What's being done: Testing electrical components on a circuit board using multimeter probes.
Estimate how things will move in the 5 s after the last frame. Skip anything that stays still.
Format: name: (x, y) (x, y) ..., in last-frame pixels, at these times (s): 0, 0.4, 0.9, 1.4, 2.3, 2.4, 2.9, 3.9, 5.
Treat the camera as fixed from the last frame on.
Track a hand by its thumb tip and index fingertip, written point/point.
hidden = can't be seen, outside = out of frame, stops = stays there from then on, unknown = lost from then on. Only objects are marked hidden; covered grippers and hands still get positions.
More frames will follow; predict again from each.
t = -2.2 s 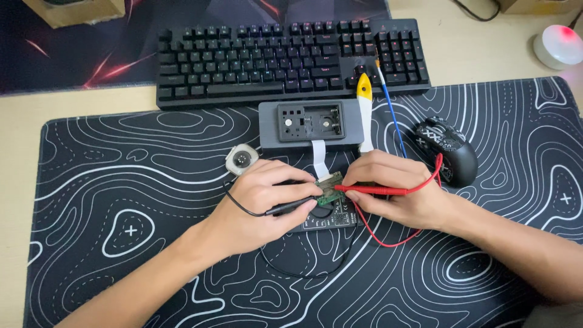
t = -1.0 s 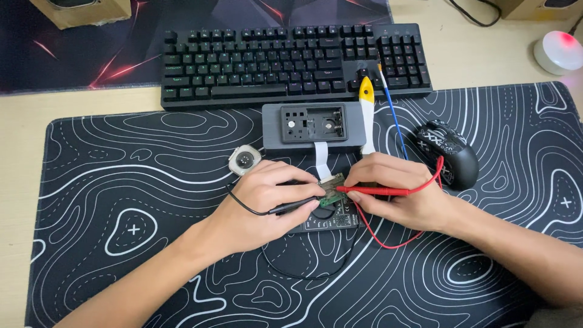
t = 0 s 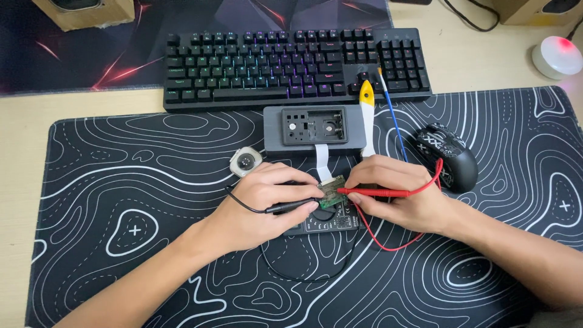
red multimeter probe: (374, 192) (374, 192) (374, 192) (374, 192) (374, 191) (374, 191) (374, 190) (373, 191) (355, 159)
black multimeter probe: (290, 206) (293, 206) (292, 206) (293, 206) (291, 205) (294, 207) (291, 204) (293, 204) (288, 169)
small green circuit board: (332, 192) (332, 192) (333, 193) (333, 193) (332, 192) (332, 193) (333, 192) (332, 192) (321, 162)
left hand: (315, 206)/(323, 199) (318, 205)/(326, 198) (318, 205)/(326, 199) (319, 205)/(325, 198) (315, 205)/(324, 197) (316, 205)/(326, 197) (314, 205)/(325, 198) (315, 205)/(325, 197) (304, 169)/(316, 160)
right hand: (351, 199)/(347, 187) (350, 199)/(346, 186) (350, 199)/(346, 186) (350, 199)/(346, 186) (349, 193)/(345, 187) (349, 193)/(344, 187) (349, 192)/(345, 187) (347, 193)/(343, 187) (334, 159)/(331, 152)

